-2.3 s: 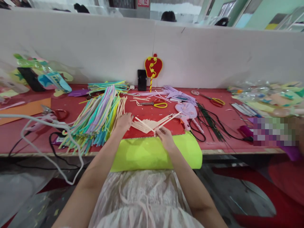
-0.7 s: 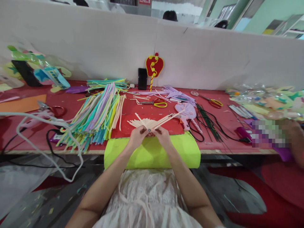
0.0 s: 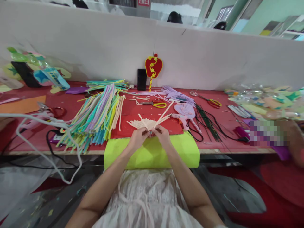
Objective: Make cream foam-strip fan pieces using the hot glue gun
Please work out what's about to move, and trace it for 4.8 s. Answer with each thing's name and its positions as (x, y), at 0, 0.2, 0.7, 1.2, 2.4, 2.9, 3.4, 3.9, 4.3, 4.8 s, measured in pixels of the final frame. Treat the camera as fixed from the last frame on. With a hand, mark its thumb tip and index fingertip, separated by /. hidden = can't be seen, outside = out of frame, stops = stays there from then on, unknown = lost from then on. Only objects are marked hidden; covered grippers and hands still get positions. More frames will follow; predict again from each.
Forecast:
cream foam-strip fan piece: (148, 124) (148, 124) (147, 125) (146, 125) (146, 126) (146, 125) (147, 125) (146, 113) (149, 116) (149, 117)
left hand: (151, 132)/(150, 135) (149, 130)/(149, 130) (138, 120)/(137, 123) (129, 121)/(130, 123) (128, 120)/(127, 121) (135, 120)/(134, 119) (140, 124)/(139, 122) (135, 116)/(133, 114) (139, 118)/(138, 117) (139, 119)/(138, 117)
right hand: (153, 129)/(154, 131) (153, 129)/(153, 131) (153, 130)/(154, 133) (158, 126)/(158, 130) (156, 126)/(156, 128) (157, 126)/(156, 128) (161, 125)/(159, 126) (152, 127)/(151, 129) stops

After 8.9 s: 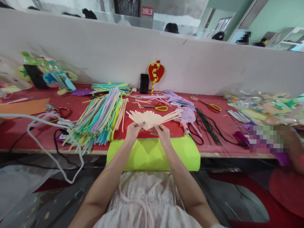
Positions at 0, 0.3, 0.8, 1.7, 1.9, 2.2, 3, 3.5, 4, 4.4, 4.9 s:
left hand: (145, 123)/(144, 121) (145, 124)/(144, 122) (147, 125)/(145, 122) (147, 125)/(144, 122) (147, 126)/(144, 123) (147, 126)/(145, 123) (149, 130)/(147, 129) (148, 127)/(144, 128) (148, 126)/(145, 127) (151, 129)/(150, 127) (149, 130)/(149, 127)
right hand: (155, 124)/(153, 126) (155, 125)/(154, 125) (156, 125)/(154, 125) (157, 124)/(156, 125) (157, 124)/(156, 125) (157, 124)/(156, 125) (160, 122)/(159, 123) stops

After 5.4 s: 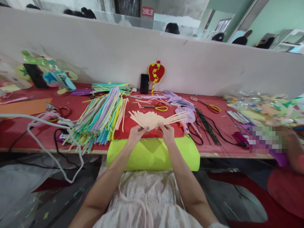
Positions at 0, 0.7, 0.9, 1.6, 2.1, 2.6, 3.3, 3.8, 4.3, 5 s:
cream foam-strip fan piece: (151, 120) (150, 120) (150, 120) (151, 121) (150, 121) (150, 123) (151, 123) (151, 124) (148, 126) (150, 128)
left hand: (148, 128)/(148, 127) (142, 123)/(141, 123) (141, 123)/(140, 122) stops

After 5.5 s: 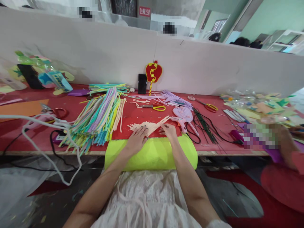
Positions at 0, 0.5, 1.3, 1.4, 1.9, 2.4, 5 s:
pink hot glue gun with black cord: (181, 122) (181, 122) (192, 121) (192, 120) (189, 120) (188, 120) (156, 116)
left hand: (147, 138)/(148, 130) (146, 136)/(149, 129) (146, 136)/(150, 130) (146, 136)/(150, 129) (143, 125)/(146, 122) (145, 125)/(143, 123) (139, 130)/(145, 133)
right hand: (160, 123)/(161, 126) (185, 122)/(188, 124) (191, 122)/(193, 124) (191, 122)/(193, 123) (188, 122)/(189, 123) (187, 122)/(188, 123) (157, 119)/(157, 118)

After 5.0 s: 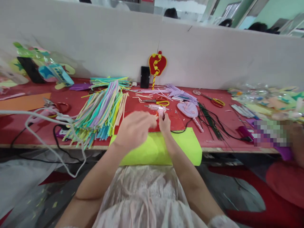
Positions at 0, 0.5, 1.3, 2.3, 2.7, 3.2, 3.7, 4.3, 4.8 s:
pink hot glue gun with black cord: (160, 111) (171, 115) (173, 118) stops
left hand: (143, 126)/(148, 129) (147, 124)/(148, 120) (149, 128)/(150, 123) (150, 128)/(149, 118) (148, 129)/(149, 117) (146, 127)/(147, 126) (144, 133)/(148, 128) (146, 133)/(148, 133) (147, 131)/(148, 129)
right hand: (161, 114)/(161, 114) (165, 119)/(173, 117) (168, 123)/(174, 121) stops

